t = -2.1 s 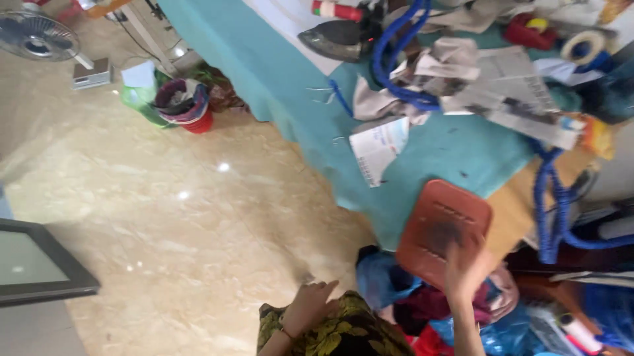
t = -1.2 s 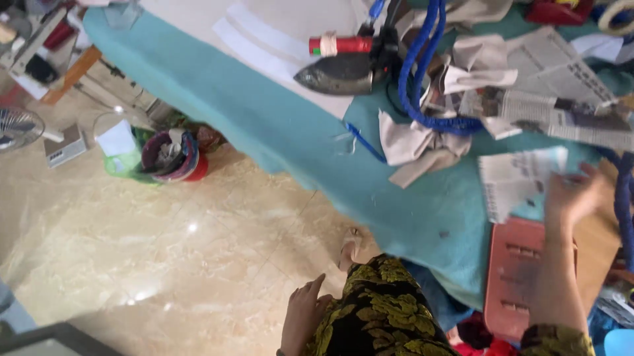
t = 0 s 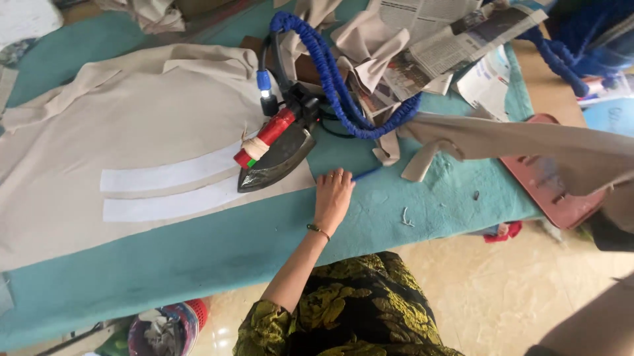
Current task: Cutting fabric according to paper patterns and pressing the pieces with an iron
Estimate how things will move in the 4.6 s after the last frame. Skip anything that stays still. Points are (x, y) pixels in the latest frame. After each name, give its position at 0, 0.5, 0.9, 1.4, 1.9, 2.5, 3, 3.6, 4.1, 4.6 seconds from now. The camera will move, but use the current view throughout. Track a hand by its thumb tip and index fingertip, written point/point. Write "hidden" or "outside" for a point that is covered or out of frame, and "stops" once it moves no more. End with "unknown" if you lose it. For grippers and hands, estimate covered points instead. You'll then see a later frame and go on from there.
long irregular beige fabric piece: (467, 154) (532, 157) (538, 144) (517, 166) (425, 197) (363, 223) (353, 224) (345, 221) (335, 223) (334, 224)
blue ballpoint pen: (363, 174) (350, 165) stops
left hand: (354, 184)/(346, 182) (388, 164)/(386, 148) (442, 140)/(445, 137) (494, 200)/(490, 189) (294, 232)/(294, 237) (196, 296)/(199, 280) (201, 265)/(187, 264) (178, 276)/(174, 279) (176, 283)/(171, 280) (159, 271)/(158, 269)

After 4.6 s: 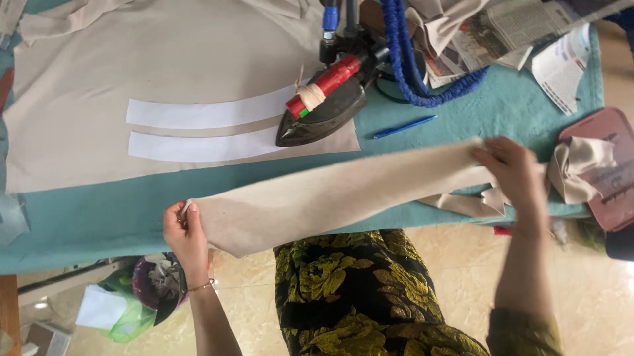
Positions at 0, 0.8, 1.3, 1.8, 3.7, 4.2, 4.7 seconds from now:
long irregular beige fabric piece: (386, 183) (368, 176) (386, 177) (392, 173) (388, 173) (380, 169) (380, 169)
left hand: (191, 206)/(188, 204) (421, 227)/(429, 207) (446, 225)/(443, 223) (451, 233)/(450, 231) (490, 151)/(485, 148) (440, 228)/(431, 221) (432, 239)/(416, 225)
right hand: (473, 154)/(479, 154) (549, 181)/(576, 172) outside outside outside (597, 154)/(584, 152) (458, 257)/(449, 247)

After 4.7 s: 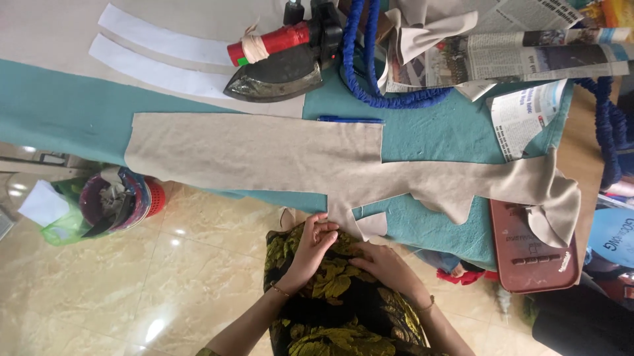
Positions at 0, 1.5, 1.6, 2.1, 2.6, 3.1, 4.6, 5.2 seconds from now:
small beige fabric scrap: (428, 28) (450, 18) (501, 35) (439, 223) (308, 215) (195, 213) outside hidden
left hand: (335, 233)/(329, 217) (318, 238)/(321, 229) (326, 228)/(329, 222) (416, 224)/(435, 183) (283, 217)/(296, 219) (166, 237)/(181, 222) outside outside
right hand: (352, 259)/(352, 249) (504, 11)/(497, 13) (557, 14)/(551, 14) (501, 194)/(501, 205) (492, 96)/(500, 85) (232, 158)/(227, 140) outside outside

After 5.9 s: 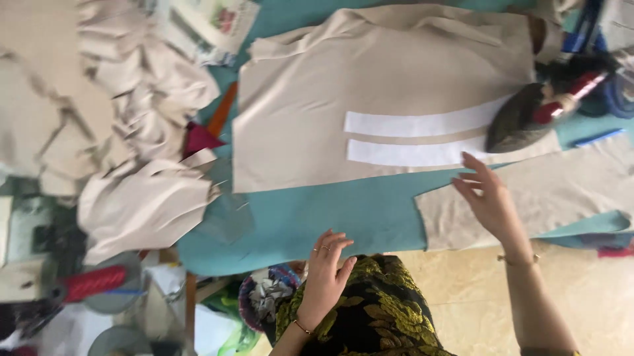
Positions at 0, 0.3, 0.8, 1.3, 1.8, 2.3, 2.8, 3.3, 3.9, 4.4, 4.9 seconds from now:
steam iron with red handle and blue hose: (530, 117) (530, 117) (529, 114) (533, 120) (568, 154) (523, 106) (522, 103) (515, 102) (523, 100) stops
left hand: (355, 258)/(352, 244) (413, 215)/(404, 195) (437, 182)/(422, 157) (438, 181)/(421, 155) (435, 181)/(419, 157) (438, 177)/(420, 153) (438, 176)/(420, 153) (438, 176)/(419, 153) (434, 180)/(416, 159) (428, 184)/(420, 163) unknown
right hand: (455, 182)/(463, 155) (559, 143)/(586, 105) (556, 107)/(559, 100) (560, 105)/(562, 108) (605, 131)/(595, 131) (538, 88)/(555, 88) (533, 79)/(550, 80) (529, 77)/(540, 77) (506, 139)/(523, 110) (495, 224)/(499, 204) (509, 291)/(517, 275)

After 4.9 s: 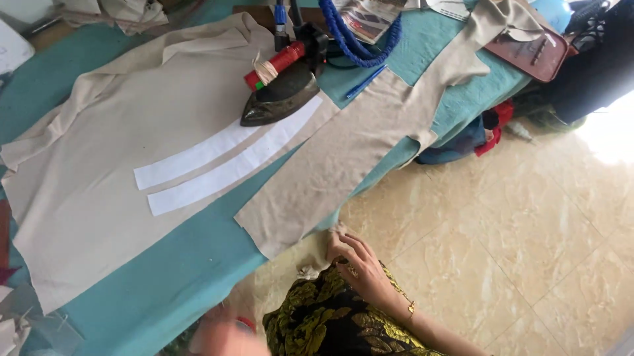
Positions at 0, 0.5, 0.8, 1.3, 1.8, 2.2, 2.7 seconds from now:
right hand: (336, 265)/(331, 250) (368, 266)/(358, 252) (392, 267)/(380, 258) (383, 310)/(367, 309) outside outside outside

